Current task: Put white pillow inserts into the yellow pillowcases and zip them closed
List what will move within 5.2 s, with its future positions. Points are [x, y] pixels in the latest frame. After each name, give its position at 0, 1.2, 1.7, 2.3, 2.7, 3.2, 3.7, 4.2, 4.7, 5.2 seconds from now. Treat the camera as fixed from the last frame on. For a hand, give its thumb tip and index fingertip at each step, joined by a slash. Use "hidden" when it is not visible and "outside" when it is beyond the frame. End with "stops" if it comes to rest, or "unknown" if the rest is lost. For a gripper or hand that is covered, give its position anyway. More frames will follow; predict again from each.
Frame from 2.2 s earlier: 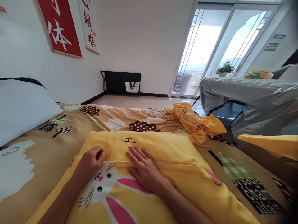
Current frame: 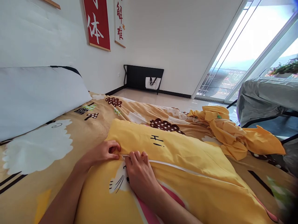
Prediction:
pillow in yellow bunny pillowcase: [161, 190] [180, 193] [188, 198] [180, 197] [180, 197] [197, 204] [195, 205] [193, 203] [187, 204] [187, 208]
left hand: [119, 156]/[118, 155] [150, 163]/[156, 159] [192, 175]/[194, 180] [120, 162]/[123, 158] [120, 156]/[120, 156] [246, 189]/[241, 194] [244, 191]/[234, 192] [240, 189]/[235, 192] [235, 185]/[231, 187] [235, 186]/[230, 188]
right hand: [131, 165]/[127, 163] [233, 185]/[228, 187] [238, 193]/[229, 195] [250, 191]/[240, 192] [247, 189]/[242, 194] [257, 193]/[251, 201] [263, 196]/[257, 203] [263, 197]/[260, 205] [245, 189]/[247, 193] [244, 190]/[245, 198]

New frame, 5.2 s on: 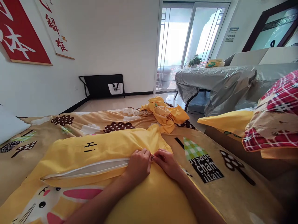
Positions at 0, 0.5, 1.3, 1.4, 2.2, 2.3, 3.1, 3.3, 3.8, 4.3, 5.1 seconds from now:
pillow in yellow bunny pillowcase: [111, 195] [111, 198] [112, 198] [111, 197] [107, 190] [107, 189] [103, 190] stops
left hand: [149, 157]/[150, 159] [146, 155]/[147, 159] [141, 157]/[142, 161] [137, 156]/[139, 161] [110, 161]/[114, 166] [110, 162]/[114, 166] [93, 164]/[98, 169] [92, 166]/[98, 169] [71, 168]/[76, 172] [56, 174]/[60, 178] [44, 176]/[46, 183]
right hand: [153, 157]/[156, 162] [154, 156]/[158, 160] [148, 158]/[147, 161] [149, 157]/[147, 160] [148, 157]/[146, 160] [144, 156]/[141, 157] [122, 160]/[118, 163] [107, 164]/[105, 165] [108, 162]/[106, 167] stops

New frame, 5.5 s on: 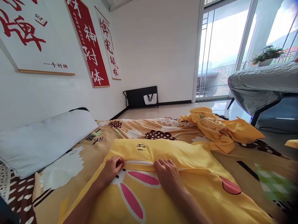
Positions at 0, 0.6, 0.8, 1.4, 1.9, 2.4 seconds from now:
left hand: [123, 163]/[122, 166] [115, 161]/[115, 164] [113, 160]/[113, 164] [107, 158]/[107, 162] [112, 164]/[116, 163] [113, 160]/[114, 161]
right hand: [157, 163]/[156, 170] [157, 164]/[156, 170] [157, 164]/[156, 170] [156, 164]/[156, 170] [151, 168]/[150, 166] [167, 160]/[169, 166]

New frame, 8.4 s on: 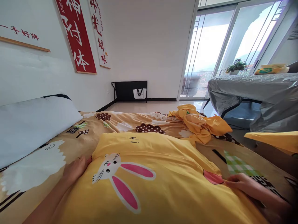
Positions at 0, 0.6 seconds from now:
left hand: [91, 158]/[87, 162] [132, 136]/[130, 137]
right hand: [221, 175]/[226, 178] [160, 140]/[159, 139]

